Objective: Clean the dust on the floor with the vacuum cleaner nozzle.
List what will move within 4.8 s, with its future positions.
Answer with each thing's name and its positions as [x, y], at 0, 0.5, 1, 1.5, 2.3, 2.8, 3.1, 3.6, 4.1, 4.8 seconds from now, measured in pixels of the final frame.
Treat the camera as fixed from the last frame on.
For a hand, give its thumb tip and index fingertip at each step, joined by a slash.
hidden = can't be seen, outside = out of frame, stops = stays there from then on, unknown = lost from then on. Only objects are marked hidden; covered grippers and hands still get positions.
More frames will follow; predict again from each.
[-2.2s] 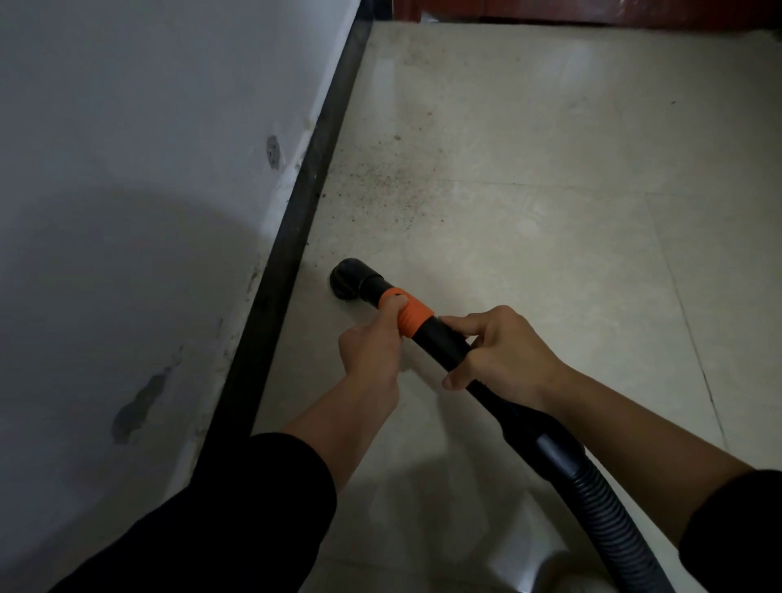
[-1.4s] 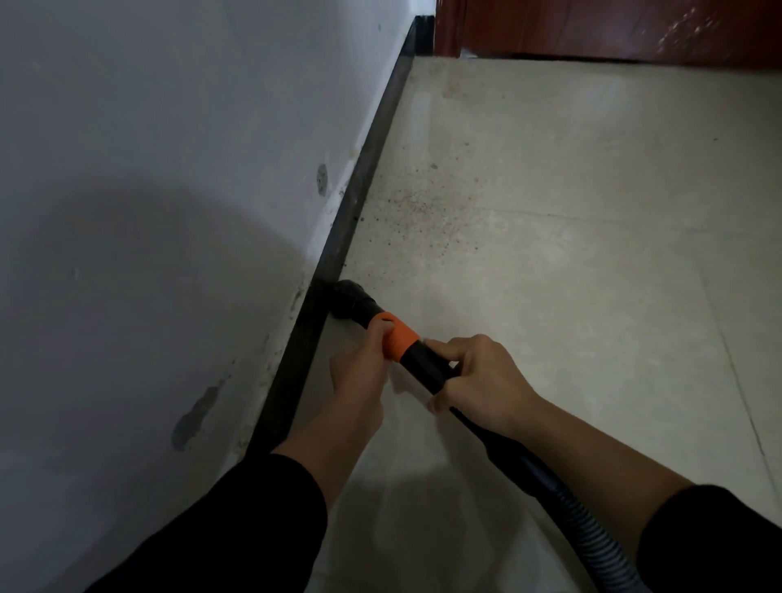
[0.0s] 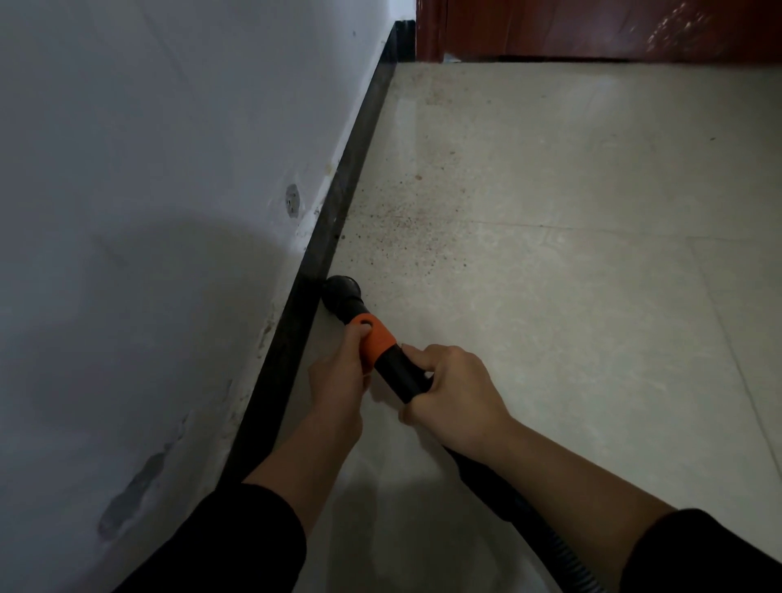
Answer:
black vacuum hose and nozzle with orange collar: [402, 373] [436, 378] [439, 389] [461, 375] [528, 349] [566, 327] [597, 300] [620, 286] [603, 282] [555, 293]
left hand: [364, 327]/[364, 337] [402, 326]/[403, 348] [398, 335]/[400, 363] [428, 323]/[427, 344] [503, 296]/[494, 319] [545, 279]/[521, 293] [594, 252]/[561, 273] [613, 237]/[591, 261] [584, 234]/[551, 260] [533, 245]/[513, 271]
right hand: [406, 403]/[395, 370] [445, 412]/[432, 378] [441, 430]/[430, 383] [473, 415]/[458, 377] [537, 384]/[529, 357] [585, 354]/[593, 350] [605, 329]/[600, 321] [617, 308]/[614, 296] [605, 314]/[589, 277] [564, 331]/[541, 296]

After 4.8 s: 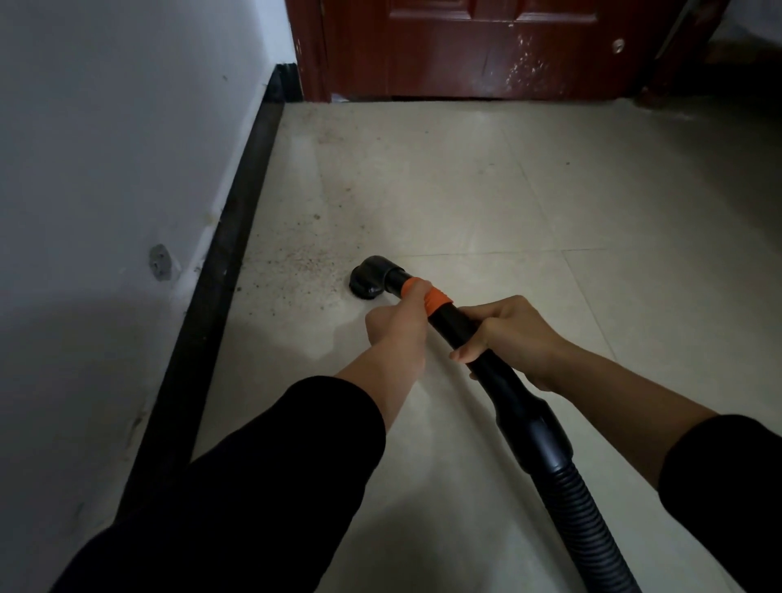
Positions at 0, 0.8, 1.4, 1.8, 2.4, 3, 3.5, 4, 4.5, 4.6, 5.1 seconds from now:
black vacuum hose and nozzle with orange collar: [453, 326] [407, 336] [379, 346] [360, 355] [328, 352] [311, 351] [300, 343] [316, 348] [321, 352] [324, 347] [337, 336]
left hand: [427, 281]/[415, 307] [376, 290]/[372, 316] [343, 300]/[334, 324] [322, 309]/[316, 334] [288, 309]/[282, 329] [274, 307]/[274, 328] [268, 304]/[270, 320] [284, 305]/[288, 333] [289, 312]/[289, 331] [292, 307]/[293, 327] [310, 297]/[308, 315]
right hand: [464, 366]/[438, 334] [417, 379]/[389, 342] [386, 388]/[356, 350] [366, 400]/[336, 358] [332, 392]/[300, 348] [310, 385]/[294, 348] [302, 369]/[294, 346] [322, 371]/[312, 355] [331, 378]/[318, 361] [334, 375]/[332, 366] [345, 365]/[345, 353]

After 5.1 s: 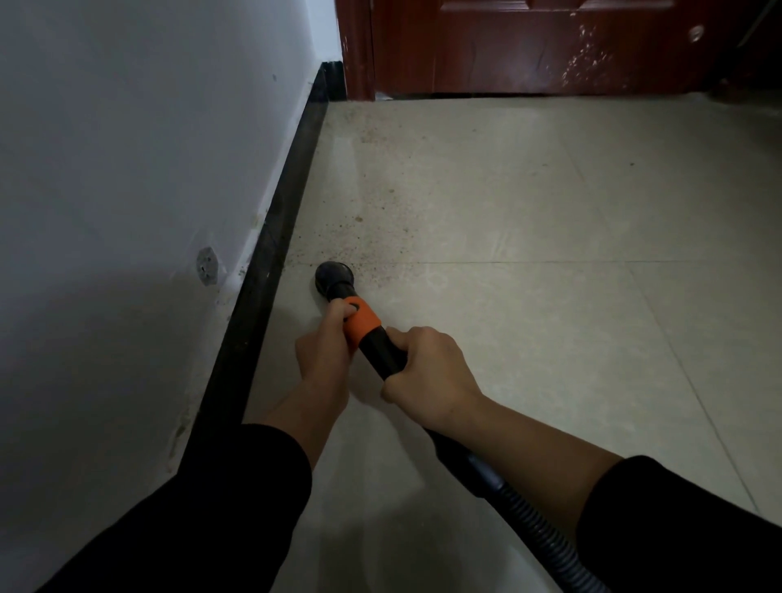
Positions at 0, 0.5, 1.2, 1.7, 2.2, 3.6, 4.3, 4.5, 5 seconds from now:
black vacuum hose and nozzle with orange collar: [382, 352] [412, 350] [450, 343] [473, 334] [508, 297] [448, 277] [407, 286] [394, 285] [370, 286]
left hand: [354, 308]/[352, 327] [383, 306]/[383, 323] [421, 296]/[418, 313] [443, 287]/[438, 306] [476, 252]/[468, 275] [421, 235]/[419, 258] [378, 247]/[376, 276] [365, 247]/[365, 275] [338, 249]/[345, 275]
right hand: [391, 385]/[392, 372] [420, 384]/[418, 368] [455, 374]/[449, 353] [481, 363]/[479, 347] [522, 326]/[512, 309] [443, 305]/[427, 263] [403, 315]/[384, 270] [391, 315]/[371, 277] [370, 314]/[346, 270]

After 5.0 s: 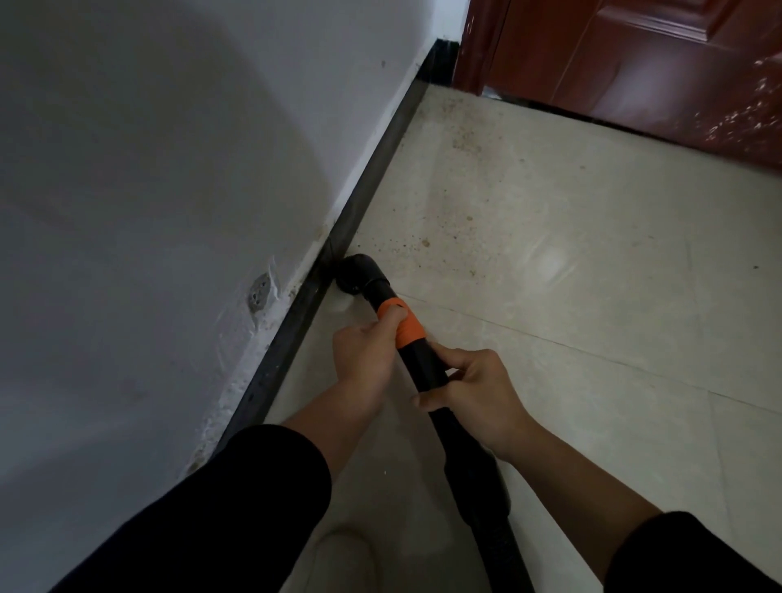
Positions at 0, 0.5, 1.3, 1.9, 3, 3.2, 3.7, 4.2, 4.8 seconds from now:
black vacuum hose and nozzle with orange collar: [424, 366] [421, 361] [417, 335] [451, 359] [513, 363] [530, 371] [576, 385] [619, 380] [632, 331]
left hand: [401, 305]/[399, 335] [398, 302]/[399, 330] [391, 281]/[392, 302] [419, 303]/[423, 326] [486, 303]/[486, 326] [506, 309]/[503, 334] [555, 319]/[548, 349] [605, 318]/[589, 343] [614, 277]/[597, 295]
right hand: [416, 404]/[404, 348] [415, 400]/[400, 345] [421, 363]/[424, 347] [452, 384]/[450, 359] [510, 381]/[515, 364] [528, 391]/[525, 360] [571, 411]/[571, 377] [617, 410]/[618, 376] [618, 356]/[621, 317]

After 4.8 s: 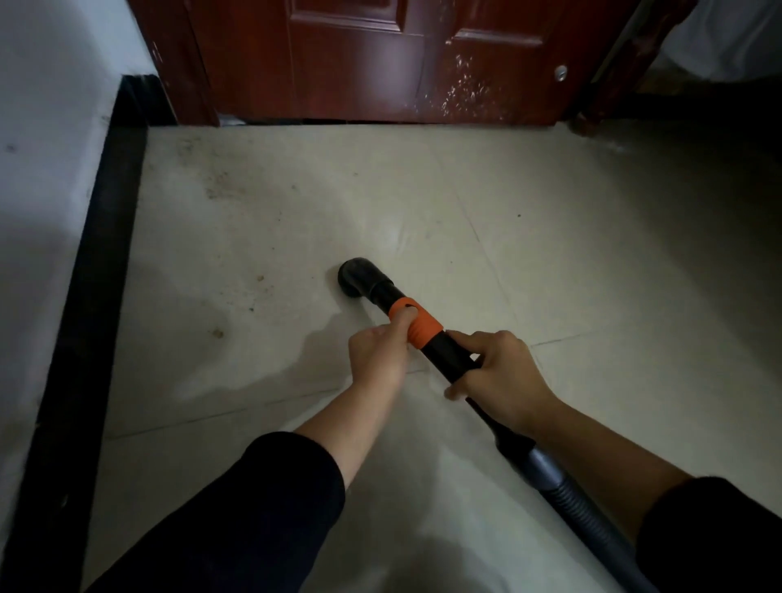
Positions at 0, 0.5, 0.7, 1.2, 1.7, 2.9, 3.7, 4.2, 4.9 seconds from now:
black vacuum hose and nozzle with orange collar: [448, 356] [431, 314] [432, 314] [430, 338] [406, 345] [330, 370] [270, 384] [248, 379] [299, 369]
left hand: [412, 306]/[407, 329] [394, 275]/[394, 306] [397, 275]/[395, 299] [388, 302]/[387, 324] [360, 310]/[363, 330] [273, 337]/[279, 357] [213, 353]/[218, 367] [201, 342]/[213, 355] [252, 337]/[256, 344]
right hand: [446, 392]/[435, 344] [433, 345]/[417, 312] [437, 345]/[421, 318] [440, 374]/[416, 342] [415, 380]/[389, 344] [344, 405]/[320, 380] [283, 419]/[260, 401] [265, 400]/[256, 390] [318, 391]/[305, 379]

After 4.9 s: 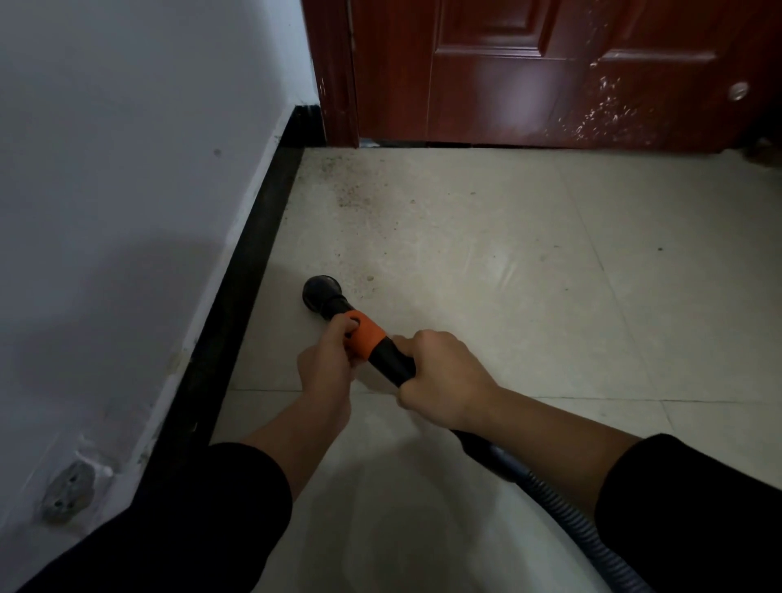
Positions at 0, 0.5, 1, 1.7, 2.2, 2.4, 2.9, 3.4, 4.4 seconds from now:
black vacuum hose and nozzle with orange collar: [392, 362] [437, 360] [474, 347] [446, 324] [418, 322] [405, 318] [384, 315] [380, 334] [467, 353]
left hand: [356, 324]/[358, 332] [401, 321]/[400, 331] [435, 305]/[435, 317] [415, 282]/[415, 302] [387, 279]/[388, 297] [376, 275]/[376, 291] [354, 275]/[354, 292] [343, 296]/[346, 315] [424, 313]/[424, 332]
right hand: [406, 386]/[396, 371] [449, 384]/[436, 367] [484, 374]/[482, 363] [442, 354]/[436, 328] [416, 350]/[407, 321] [402, 347]/[394, 321] [384, 342]/[377, 324] [379, 367]/[368, 344] [480, 379]/[465, 364]

